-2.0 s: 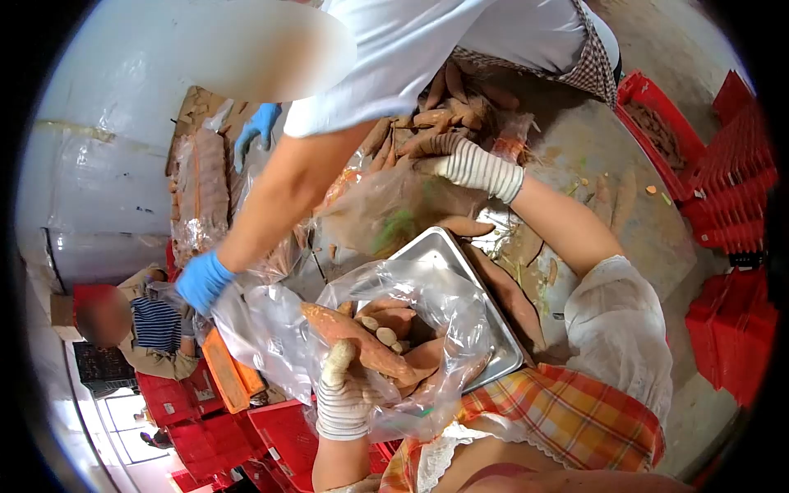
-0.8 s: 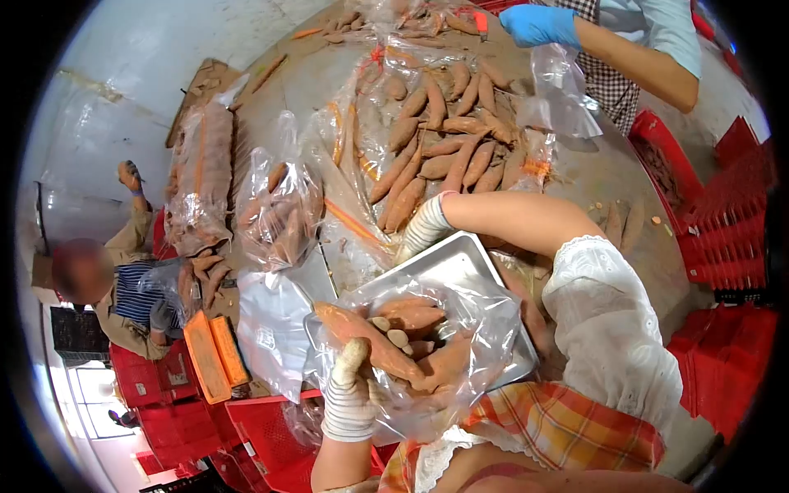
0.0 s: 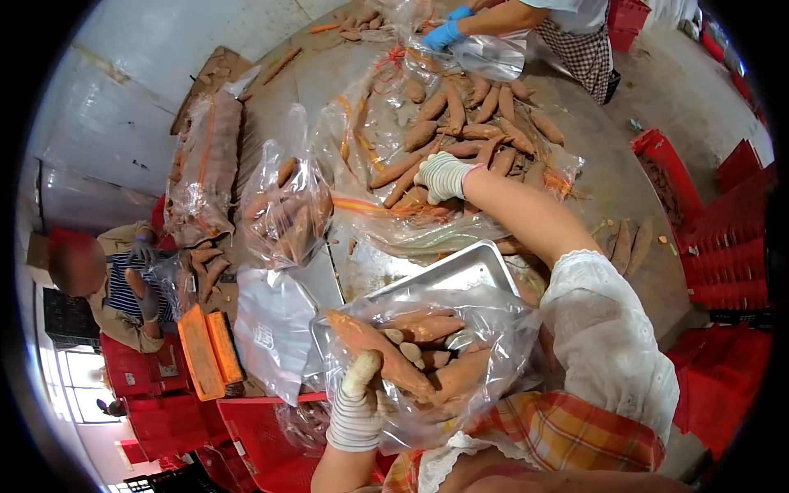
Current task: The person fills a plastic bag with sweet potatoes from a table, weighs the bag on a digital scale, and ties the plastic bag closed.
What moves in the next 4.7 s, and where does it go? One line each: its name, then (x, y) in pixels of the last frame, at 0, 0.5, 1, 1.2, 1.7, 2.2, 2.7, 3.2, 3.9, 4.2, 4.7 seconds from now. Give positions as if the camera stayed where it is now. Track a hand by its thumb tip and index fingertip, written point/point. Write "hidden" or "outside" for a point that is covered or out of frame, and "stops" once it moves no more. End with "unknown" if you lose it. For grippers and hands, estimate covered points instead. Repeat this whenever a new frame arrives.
clear plastic bag of sweet potatoes: (432, 360) (432, 358) (447, 343) (450, 350) (451, 348) (450, 364) (415, 357) (415, 357) (426, 353) (433, 352) (447, 357)
tapered sweet potato with scuffed skin: (382, 352) (377, 356) (350, 368) (346, 362) (371, 393) (397, 395) (271, 419) (299, 368) (318, 358) (351, 368) (392, 382)
thick oblong sweet potato: hidden (454, 152) (419, 167) (424, 250) (448, 324) (461, 337) (413, 346) (432, 346) stops
plump sweet potato with thin root tail: (419, 136) (419, 136) (419, 136) (419, 136) (419, 136) (419, 136) (419, 136) (419, 136) (406, 143) (435, 197) (497, 250)
left hand: (369, 357)/(394, 338) (371, 361)/(393, 337) (339, 378)/(353, 332) (333, 380)/(341, 306) (393, 437)/(393, 336) (438, 437)/(425, 355) (252, 437)/(260, 361) (291, 393)/(308, 332) (315, 375)/(325, 320) (351, 388)/(356, 331) (397, 393)/(393, 336)
right hand: (435, 199)/(428, 186) (432, 186)/(419, 171) (467, 161)/(469, 180) (491, 254)/(473, 256) (531, 287)/(494, 263) (513, 338)/(481, 301) (443, 341)/(437, 315) (394, 181)/(392, 163) (411, 162)/(405, 125) (451, 224)/(436, 162) (535, 269)/(512, 229)

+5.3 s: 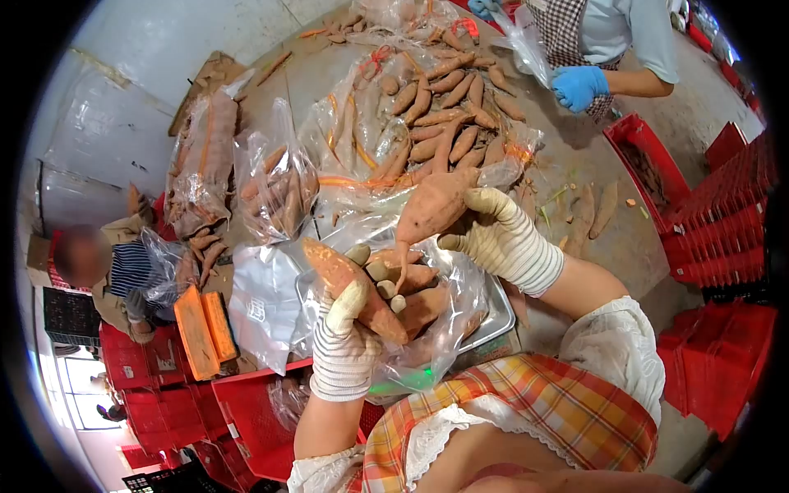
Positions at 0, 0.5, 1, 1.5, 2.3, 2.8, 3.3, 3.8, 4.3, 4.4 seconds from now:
clear plastic bag of sweet potatoes: (419, 308) (411, 310) (409, 312) (389, 300) (389, 300) (389, 300) (389, 300) (398, 301) (419, 310) (421, 311)
tapered sweet potato with scuffed skin: (355, 290) (380, 273) (374, 273) (270, 305) (271, 294) (291, 264) (291, 269) (311, 272) (374, 276) (375, 280)
plump sweet potato with thin root tail: (435, 206) (440, 231) (437, 230) (440, 216) hidden hidden hidden hidden hidden hidden
long sweet potato with orange scrapes: hidden hidden hidden hidden hidden hidden hidden (431, 109) (424, 241) (426, 254)
medium oval sweet potato: hidden hidden hidden hidden hidden hidden hidden (416, 88) (408, 203) (420, 204)
left hand: (356, 286)/(359, 251) (399, 276)/(406, 263) (394, 274)/(401, 260) (236, 285)/(263, 255) (245, 287)/(264, 251) (274, 256)/(288, 236) (274, 262)/(288, 242) (301, 266)/(307, 244) (366, 249)/(366, 227) (373, 256)/(368, 232)
right hand: (478, 194)/(452, 190) (471, 217)/(439, 210) (466, 205)/(429, 216) (462, 214)/(437, 188) (405, 146)/(401, 141) (407, 119)/(401, 104) (416, 122)/(414, 108) (448, 102)/(433, 89) (465, 242)/(417, 209) (468, 253)/(420, 224)

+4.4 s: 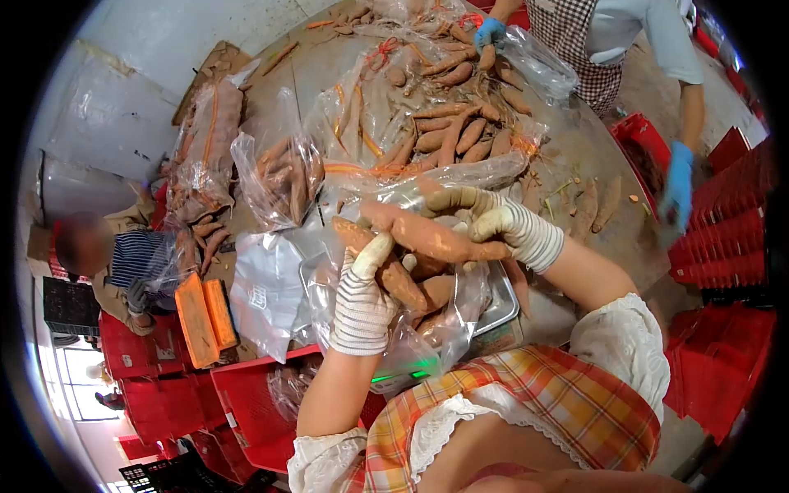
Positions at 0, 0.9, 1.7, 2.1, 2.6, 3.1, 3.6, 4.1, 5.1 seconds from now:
clear plastic bag of sweet potatoes: (425, 298) (408, 299) (409, 292) (403, 287) (397, 287) (398, 287) (401, 291) (403, 289) (208, 378)
tapered sweet potato with scuffed skin: (382, 263) (359, 270) (385, 280) (359, 290) (349, 294) (375, 305) (418, 301) (367, 267) hidden
long sweet potato with orange scrapes: (434, 237) (436, 260) (521, 269) (620, 333) hidden hidden hidden hidden hidden
medium oval sweet potato: (428, 190) (450, 194) (450, 194) (450, 194) (443, 175) (491, 178) (491, 197) (527, 178) (473, 255)
left hand: (381, 237)/(376, 215) (358, 248)/(360, 230) (420, 293)/(407, 264) (375, 288)/(367, 245) (361, 293)/(359, 267) (386, 306)/(392, 272) (432, 291)/(446, 256) (366, 236)/(376, 229) unknown
right hand: (477, 236)/(429, 206) (475, 256)/(443, 253) (560, 275)/(540, 264) (622, 320)/(633, 313) (442, 191)/(451, 166) (537, 171)/(511, 147) (544, 177)/(523, 174) (587, 174)/(558, 179) (475, 303)/(479, 274)

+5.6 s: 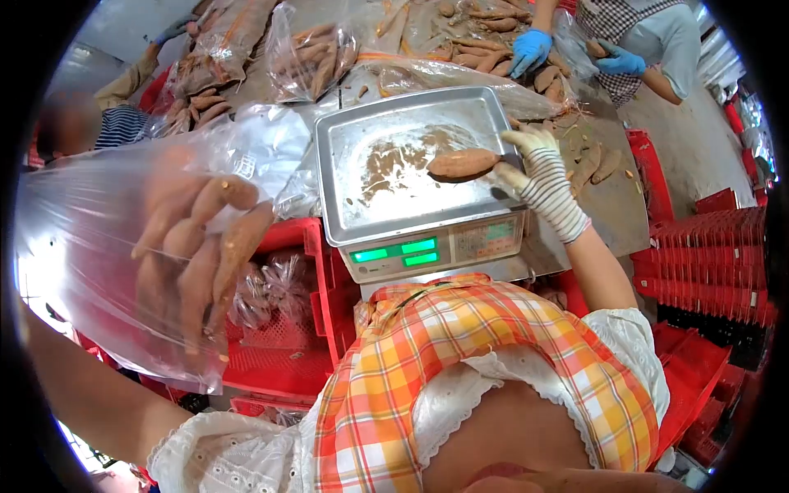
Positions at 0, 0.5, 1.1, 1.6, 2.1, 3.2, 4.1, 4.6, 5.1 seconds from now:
clear plastic bag of sweet potatoes: (199, 181) (185, 249) (223, 189) (297, 148) (195, 178) (186, 251) (461, 115) (419, 151) (495, 124)
tapered sweet potato with scuffed skin: hidden hidden hidden hidden (463, 192) (443, 170) (430, 50) (434, 100) (434, 100)
medium oval sweet potato: (464, 163) (461, 169) (463, 96) (245, 39) (436, 167) (452, 141) (414, 107) hidden hidden

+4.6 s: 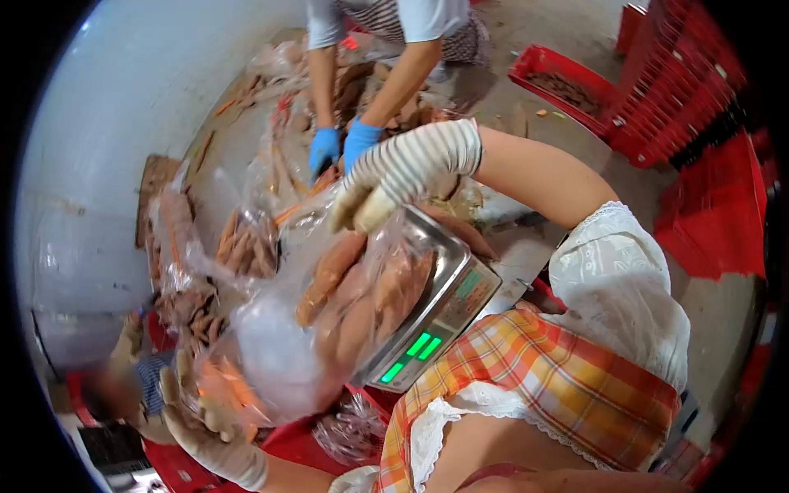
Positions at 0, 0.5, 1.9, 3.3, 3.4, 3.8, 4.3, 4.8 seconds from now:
clear plastic bag of sweet potatoes: (339, 314) (364, 258) (365, 259) (338, 281) (338, 281) (338, 281) (338, 281) (325, 329)
very long reddish sweet potato: (459, 230) (459, 230) (466, 197) (420, 244) (417, 243) (410, 254) (312, 197) (305, 296)
knife with dark handle: (542, 209) (542, 209) (542, 209) (542, 209) (542, 209) (496, 218) (482, 230) (482, 230)
left hand: (167, 408)/(164, 368) (257, 262)/(260, 235) (327, 252)/(323, 241) (442, 256)/(414, 222) (441, 256)/(416, 225) (440, 278)/(411, 238) (262, 316)/(257, 281) (181, 394)/(200, 353)
right hand: (366, 233)/(339, 228) (456, 184)/(435, 177) (498, 201)/(478, 216) (474, 281)/(446, 243) (484, 265)/(459, 232) (521, 220)/(509, 206) (372, 261)/(340, 227) (338, 287)/(309, 280)

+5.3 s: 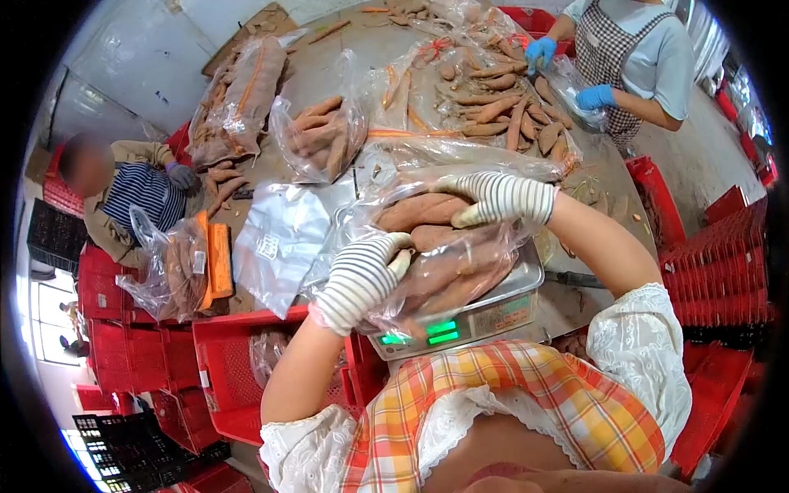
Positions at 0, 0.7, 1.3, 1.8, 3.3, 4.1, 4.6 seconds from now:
clear plastic bag of sweet potatoes: (438, 253) (441, 254) (444, 252) (439, 258) (421, 265) (427, 266) (413, 250)
very long reddish sweet potato: (422, 212) (426, 191) (425, 175) (441, 179) (415, 215) (415, 215) (405, 213)
left hand: (406, 255)/(404, 243) (415, 255)/(403, 223) (444, 248)/(427, 204) (421, 271)/(418, 230) (355, 225)/(346, 228) (381, 225)/(368, 189) (289, 148)/(299, 116)
right hand: (457, 227)/(432, 190) (450, 215)/(443, 181) (444, 194)/(448, 176) (461, 208)/(452, 182) (438, 195)/(437, 168) (439, 207)/(422, 178) (438, 219)/(416, 172)

